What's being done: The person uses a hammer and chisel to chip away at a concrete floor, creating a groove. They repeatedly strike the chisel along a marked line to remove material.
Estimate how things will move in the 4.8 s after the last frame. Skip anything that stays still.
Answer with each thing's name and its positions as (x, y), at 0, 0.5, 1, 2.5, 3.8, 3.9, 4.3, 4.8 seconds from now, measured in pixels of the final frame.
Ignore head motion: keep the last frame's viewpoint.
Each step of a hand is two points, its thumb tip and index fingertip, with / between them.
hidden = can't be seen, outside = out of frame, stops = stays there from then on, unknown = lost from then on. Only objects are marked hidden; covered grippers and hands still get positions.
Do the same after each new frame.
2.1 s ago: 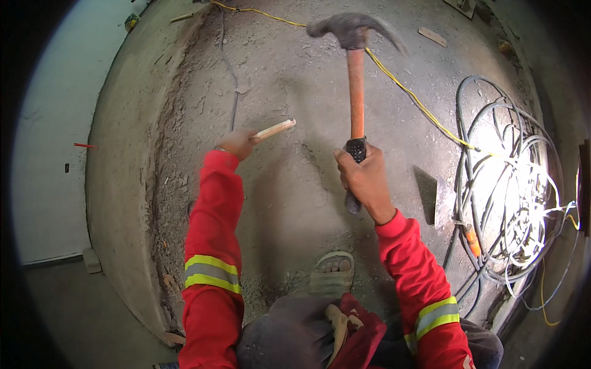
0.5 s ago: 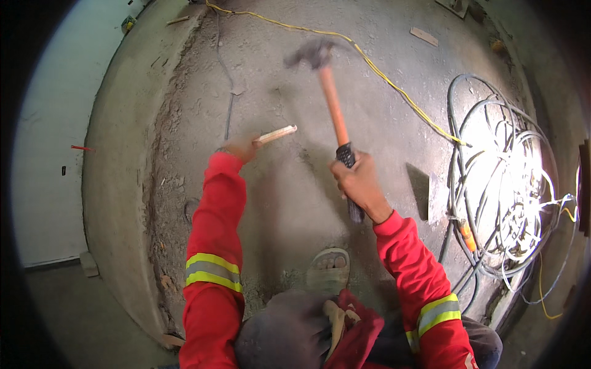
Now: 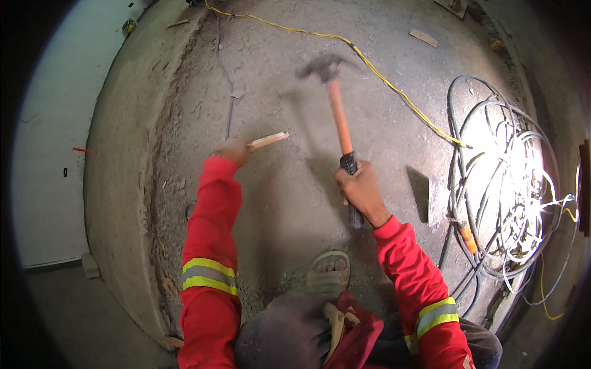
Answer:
claw hammer with orange handle: (343, 129) (331, 136) (340, 141) (358, 155) (357, 124) (338, 150) (344, 124) (338, 130)
right hand: (337, 174)/(345, 183) (333, 180)/(338, 186) (342, 181)/(346, 187) (347, 180)/(354, 176) (335, 174)/(347, 165) (324, 181)/(334, 173) (328, 175)/(339, 162) (335, 179)/(345, 168)

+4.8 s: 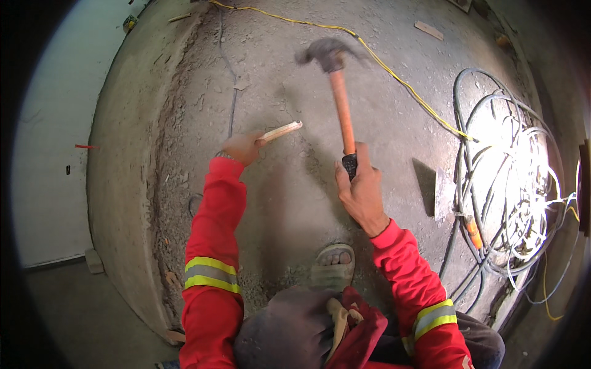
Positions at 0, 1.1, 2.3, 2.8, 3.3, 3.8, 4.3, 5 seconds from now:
claw hammer with orange handle: (344, 120) (348, 119) (369, 136) (355, 184) (395, 141) (346, 136) (359, 139) (387, 122)
chisel with pale wooden handle: (279, 132) (289, 130) (295, 135) (297, 145) (313, 146) (305, 144) stops
left hand: (261, 141)/(260, 135) (273, 139)/(271, 135) (278, 143)/(277, 139) (284, 167)/(281, 156) (311, 165)/(311, 163) (296, 160)/(296, 166) (297, 159)/(299, 161) (293, 160)/(295, 168)
right hand: (341, 170)/(351, 159) (345, 173)/(355, 161) (351, 177)/(362, 168) (354, 209)/(362, 202) (394, 174)/(379, 192) (358, 161)/(358, 185) (371, 163)/(369, 189) (388, 167)/(374, 188)

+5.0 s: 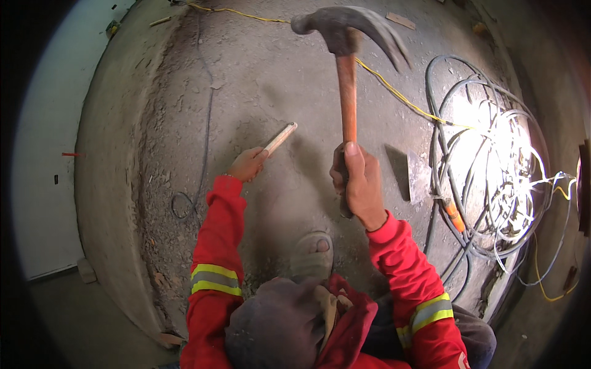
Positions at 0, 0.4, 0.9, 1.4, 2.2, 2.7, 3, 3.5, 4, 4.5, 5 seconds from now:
claw hammer with orange handle: (348, 106) (335, 128) (321, 147) (334, 151) (365, 124) (350, 131) (336, 164) (339, 159) (367, 134) (343, 126) (336, 124)
left hand: (266, 152)/(269, 161) (265, 150)/(265, 157) (265, 153)/(266, 161) (263, 150)/(261, 158) (263, 151)/(260, 158) (260, 155)/(262, 164) (266, 155)/(267, 163) (266, 155)/(264, 161) (270, 152)/(266, 158) (266, 148)/(264, 153) (270, 145)/(267, 148)
right hand: (350, 148)/(341, 172) (343, 145)/(340, 174) (331, 162)/(336, 188) (339, 160)/(339, 187) (360, 154)/(343, 179) (356, 161)/(355, 187) (341, 174)/(341, 195) (340, 173)/(341, 193) (359, 173)/(354, 188) (344, 168)/(343, 176) (338, 164)/(340, 172)

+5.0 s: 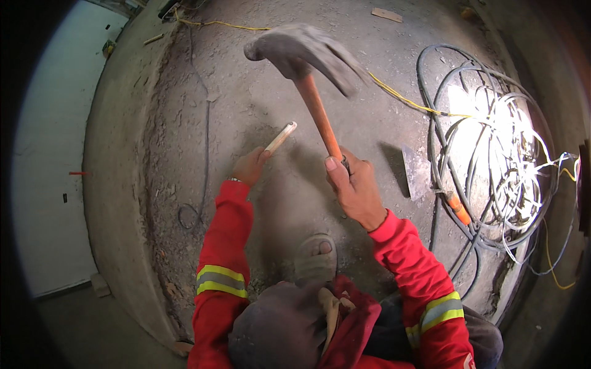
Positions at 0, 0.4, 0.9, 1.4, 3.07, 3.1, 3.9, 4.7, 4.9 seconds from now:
claw hammer with orange handle: (324, 127) (322, 143) (323, 147) (318, 142) (331, 134) (332, 127) (340, 159) (337, 143) (350, 157)
chisel with pale wooden handle: (280, 138) (278, 139) (273, 136) (275, 133) (279, 133) (281, 133) (291, 140) (283, 142) (290, 147)
left hand: (266, 152)/(265, 156) (266, 152)/(263, 156) (263, 147)/(262, 154) (266, 144)/(262, 149) (268, 147)/(267, 152) (267, 146)/(267, 152) (278, 151)/(273, 157) (269, 154)/(267, 159) (276, 158)/(271, 162)
right hand: (328, 166)/(333, 174) (330, 163)/(338, 177) (330, 164)/(337, 177) (324, 155)/(330, 175) (339, 156)/(343, 174) (340, 153)/(344, 172) (341, 171)/(344, 184) (339, 176)/(345, 185) (335, 181)/(341, 183)

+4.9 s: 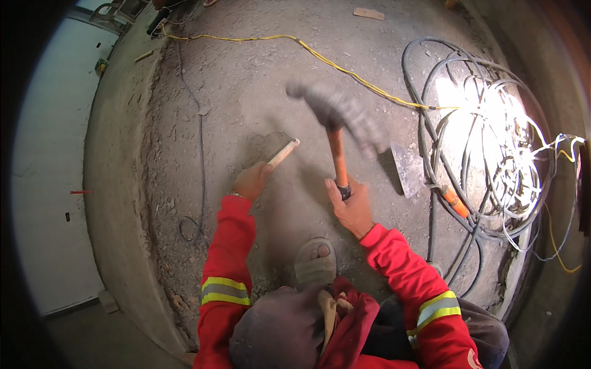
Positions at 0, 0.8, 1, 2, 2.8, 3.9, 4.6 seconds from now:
claw hammer with orange handle: (339, 160) (332, 151) (350, 138) (324, 145) (322, 178) (325, 173) (319, 161)
chisel with pale wooden handle: (283, 154) (280, 152) (280, 155) (274, 158) (273, 164) (272, 166) (268, 166)
left hand: (269, 166)/(265, 171) (267, 163)/(263, 169) (265, 166)/(261, 173) (260, 169)/(257, 175) (260, 173)/(255, 179) (258, 174)/(254, 181) (254, 177)/(250, 182)
right hand: (326, 184)/(333, 187) (336, 187)/(346, 192) (333, 179)/(342, 187) (331, 193)/(338, 200) (331, 204)/(334, 200) (333, 207)/(339, 212) (327, 203)/(335, 207)

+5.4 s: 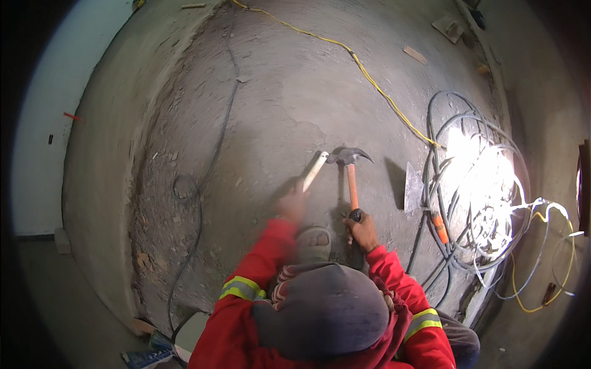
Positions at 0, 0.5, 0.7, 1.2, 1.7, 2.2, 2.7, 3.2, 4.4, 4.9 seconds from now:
claw hammer with orange handle: (354, 194) (413, 162) (353, 183) (353, 181) (356, 179) (390, 156) (389, 158) (360, 194) (400, 169) (408, 162)
chisel with pale wooden handle: (314, 172) (321, 165) (320, 165) (320, 163) (318, 162) (316, 161) (313, 164) (298, 167) (323, 166) (321, 167)
left hand: (307, 193)/(301, 181) (318, 186)/(311, 178) (318, 186)/(310, 177) (319, 185)/(310, 175) (316, 184)/(306, 173) (319, 182)/(311, 174) (315, 182)/(309, 176) (301, 186)/(291, 179) (324, 185)/(318, 182) (322, 186)/(316, 183)
right hand: (345, 221)/(349, 222) (374, 186)/(378, 191) (348, 205)/(354, 209) (349, 199)/(353, 204) (346, 201)/(349, 206) (363, 184)/(367, 191) (361, 190)/(365, 196) (356, 206)/(355, 212) (373, 183)/(369, 189) (381, 182)/(377, 187)

